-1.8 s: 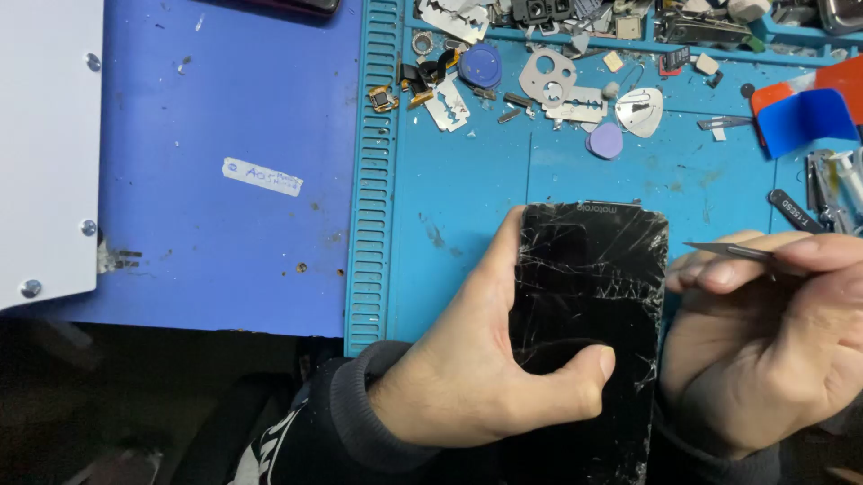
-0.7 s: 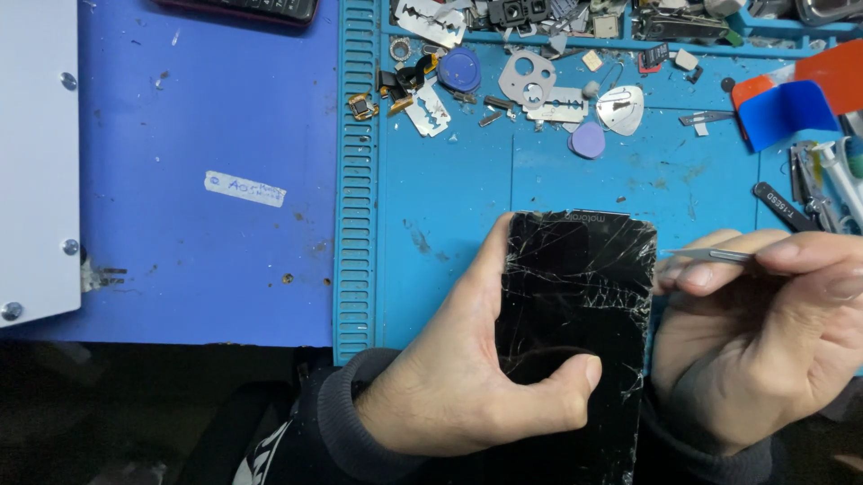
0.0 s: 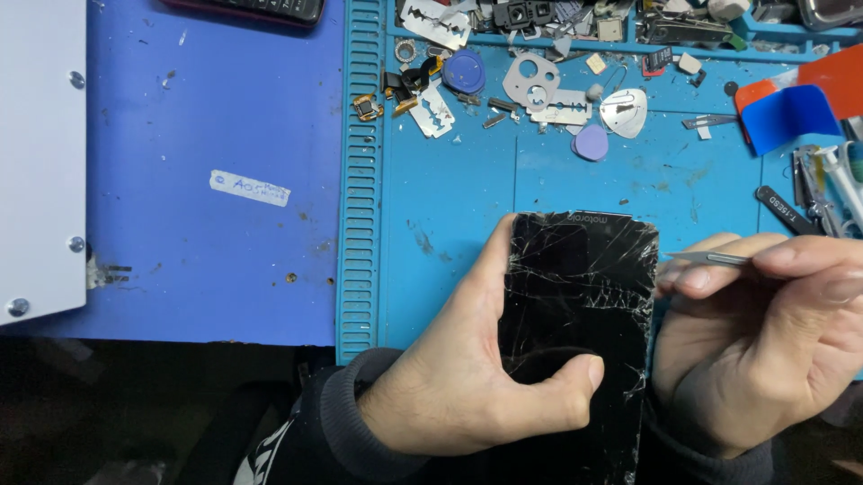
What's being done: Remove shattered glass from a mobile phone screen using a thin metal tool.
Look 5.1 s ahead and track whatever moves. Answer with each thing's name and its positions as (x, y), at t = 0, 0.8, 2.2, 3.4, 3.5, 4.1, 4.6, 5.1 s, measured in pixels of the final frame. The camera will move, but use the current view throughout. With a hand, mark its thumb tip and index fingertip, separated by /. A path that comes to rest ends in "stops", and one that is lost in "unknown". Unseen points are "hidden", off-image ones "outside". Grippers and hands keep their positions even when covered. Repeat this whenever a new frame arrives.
thin metal scalpel: (773, 264) (759, 262) (797, 267) (776, 257) (772, 255) (781, 251) (780, 251) (771, 266)
left hand: (582, 373)/(587, 202) (583, 370)/(583, 210) (591, 375)/(602, 210) (594, 369)/(590, 218) (594, 370)/(583, 210) (592, 380)/(589, 214) (588, 371)/(592, 200) (593, 366)/(591, 252)
right hand: (824, 275)/(783, 259) (833, 286)/(770, 259) (823, 259)/(821, 236) (780, 233)/(796, 234) (773, 233)/(794, 234) (764, 230)/(793, 224) (767, 228)/(792, 225) (768, 242)/(791, 235)

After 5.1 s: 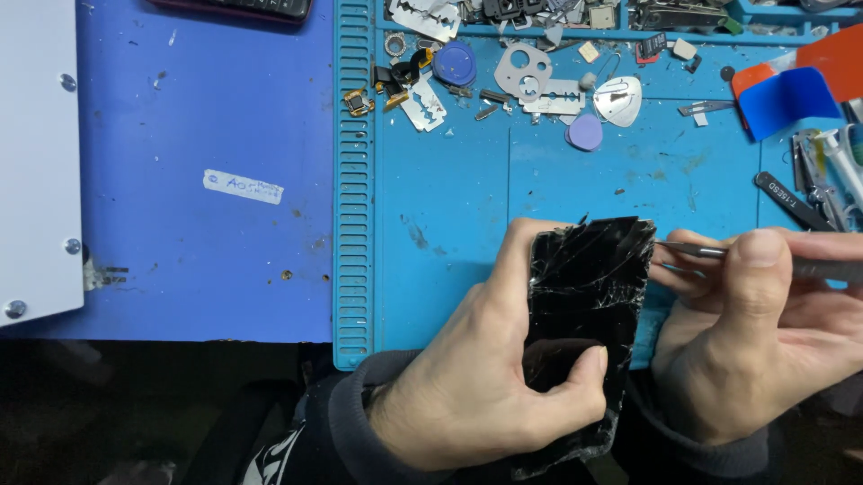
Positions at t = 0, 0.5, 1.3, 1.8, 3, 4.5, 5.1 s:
thin metal scalpel: (771, 261) (780, 244) (775, 237) (785, 241) (777, 221) (791, 249) (777, 245)
left hand: (591, 364)/(588, 249) (584, 385)/(611, 241) (588, 377)/(603, 231) (583, 367)/(608, 235) (591, 378)/(573, 213) (590, 361)/(587, 198) (584, 352)/(589, 197)
right hand: (768, 237)/(791, 231) (749, 230)/(787, 220) (741, 233)/(755, 226) (780, 223)/(795, 213) (732, 226)/(743, 203) (782, 229)/(796, 229) (769, 221)/(782, 222)

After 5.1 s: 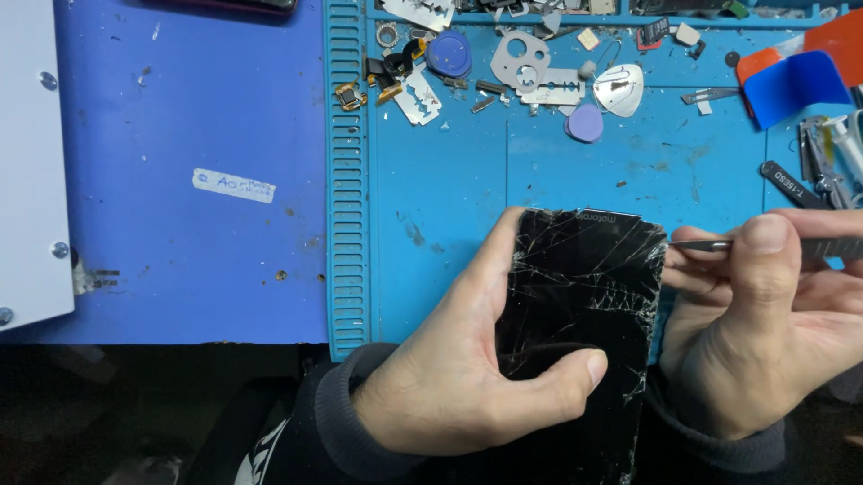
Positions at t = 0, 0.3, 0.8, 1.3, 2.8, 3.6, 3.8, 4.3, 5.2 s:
black phone with shattered screen: (574, 352) (573, 352) (579, 352) (578, 368) (592, 370) (576, 365) (571, 361) (576, 358) (574, 352)
thin metal scalpel: (782, 247) (779, 244) (785, 245) (793, 232) (831, 232) (787, 229) (777, 230) (777, 221) (781, 222)
left hand: (586, 368)/(587, 203) (585, 367)/(594, 215) (599, 361)/(594, 208) (595, 384)/(594, 218) (603, 404)/(610, 195) (592, 381)/(618, 232) (585, 381)/(616, 226) (586, 375)/(588, 193) (587, 367)/(573, 193)
right hand: (773, 222)/(787, 222) (767, 218)/(785, 215) (755, 214)/(797, 218) (754, 208)/(769, 216) (821, 232)/(771, 209) (779, 219)/(791, 190) (772, 217)/(784, 189) (792, 216)/(786, 168) (832, 220)/(800, 199)

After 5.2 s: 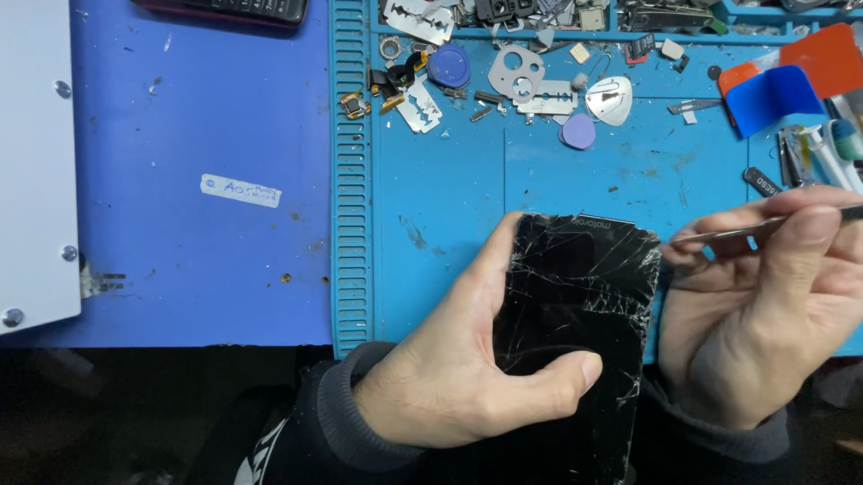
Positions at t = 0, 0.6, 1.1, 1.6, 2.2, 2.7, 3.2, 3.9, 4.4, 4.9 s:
thin metal scalpel: (775, 225) (767, 246) (772, 268) (792, 225) (772, 232) (772, 240) (770, 243) (767, 230) (763, 198) (761, 202)
left hand: (582, 370)/(568, 197) (581, 362)/(599, 213) (583, 366)/(581, 196) (578, 368)/(584, 201) (585, 362)/(574, 196) (578, 364)/(571, 196) (582, 361)/(572, 194) (579, 367)/(577, 204) (582, 371)/(583, 210) (585, 368)/(600, 218)
right hand: (825, 223)/(794, 203) (804, 251)/(777, 234) (818, 268)/(782, 256) (849, 243)/(823, 206) (789, 222)/(817, 187) (784, 235)/(810, 206) (780, 235)/(809, 210) (763, 225)/(789, 199) (732, 206)/(740, 187) (724, 206)/(735, 190)

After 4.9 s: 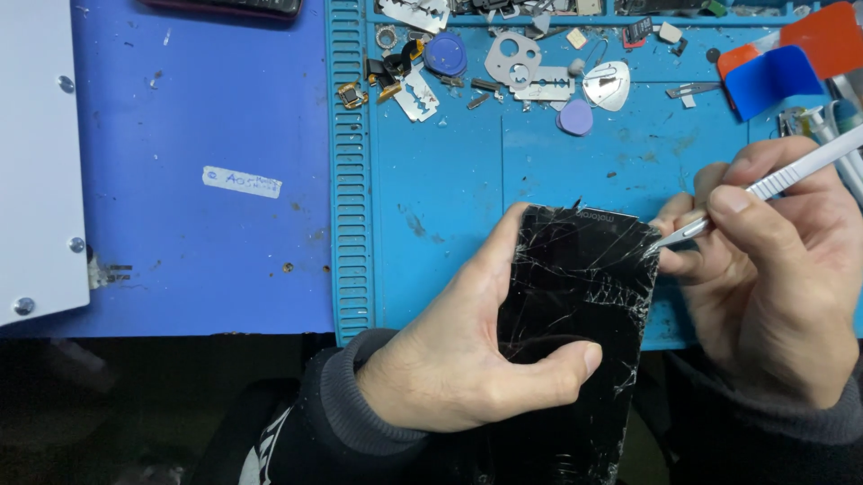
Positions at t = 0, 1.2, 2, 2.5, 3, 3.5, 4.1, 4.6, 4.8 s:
thin metal scalpel: (763, 190) (775, 212) (763, 198) (770, 205) (772, 217) (768, 215) (761, 202) (760, 197) (759, 195)
left hand: (582, 361)/(596, 210) (581, 364)/(582, 193) (586, 352)/(596, 205) (585, 350)/(595, 208) (581, 355)/(582, 193) (576, 360)/(580, 196) (584, 361)/(606, 245) (586, 353)/(585, 207) (586, 354)/(598, 220)
right hand: (725, 195)/(736, 179) (789, 208)/(793, 174) (743, 196)/(748, 176) (789, 196)/(802, 162) (796, 220)/(800, 180) (787, 220)/(789, 180) (752, 203)/(749, 183) (724, 202)/(731, 195) (721, 205)/(725, 195)

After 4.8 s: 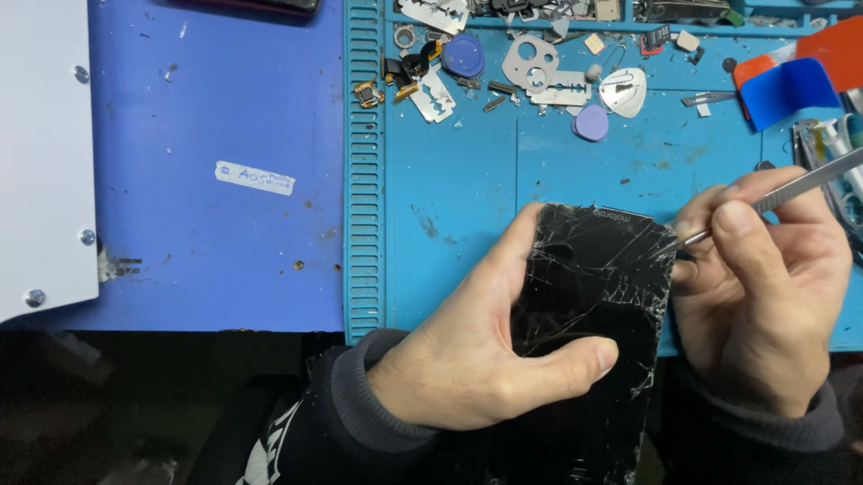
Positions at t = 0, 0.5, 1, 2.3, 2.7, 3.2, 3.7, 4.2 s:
thin metal scalpel: (773, 199) (790, 221) (782, 224) (768, 208) (763, 202) (762, 205) (770, 223) (776, 215)
left hand: (599, 355)/(612, 220) (592, 353)/(586, 196) (591, 358)/(589, 194) (592, 359)/(612, 230) (591, 354)/(609, 226) (591, 355)/(611, 222) (584, 350)/(609, 230) (587, 361)/(567, 199)
right hand: (733, 209)/(737, 199) (829, 223)/(820, 190) (816, 222)/(814, 192) (745, 212)/(752, 191) (736, 212)/(740, 193) (750, 213)/(753, 200) (790, 227)/(791, 203) (770, 211)/(782, 192)

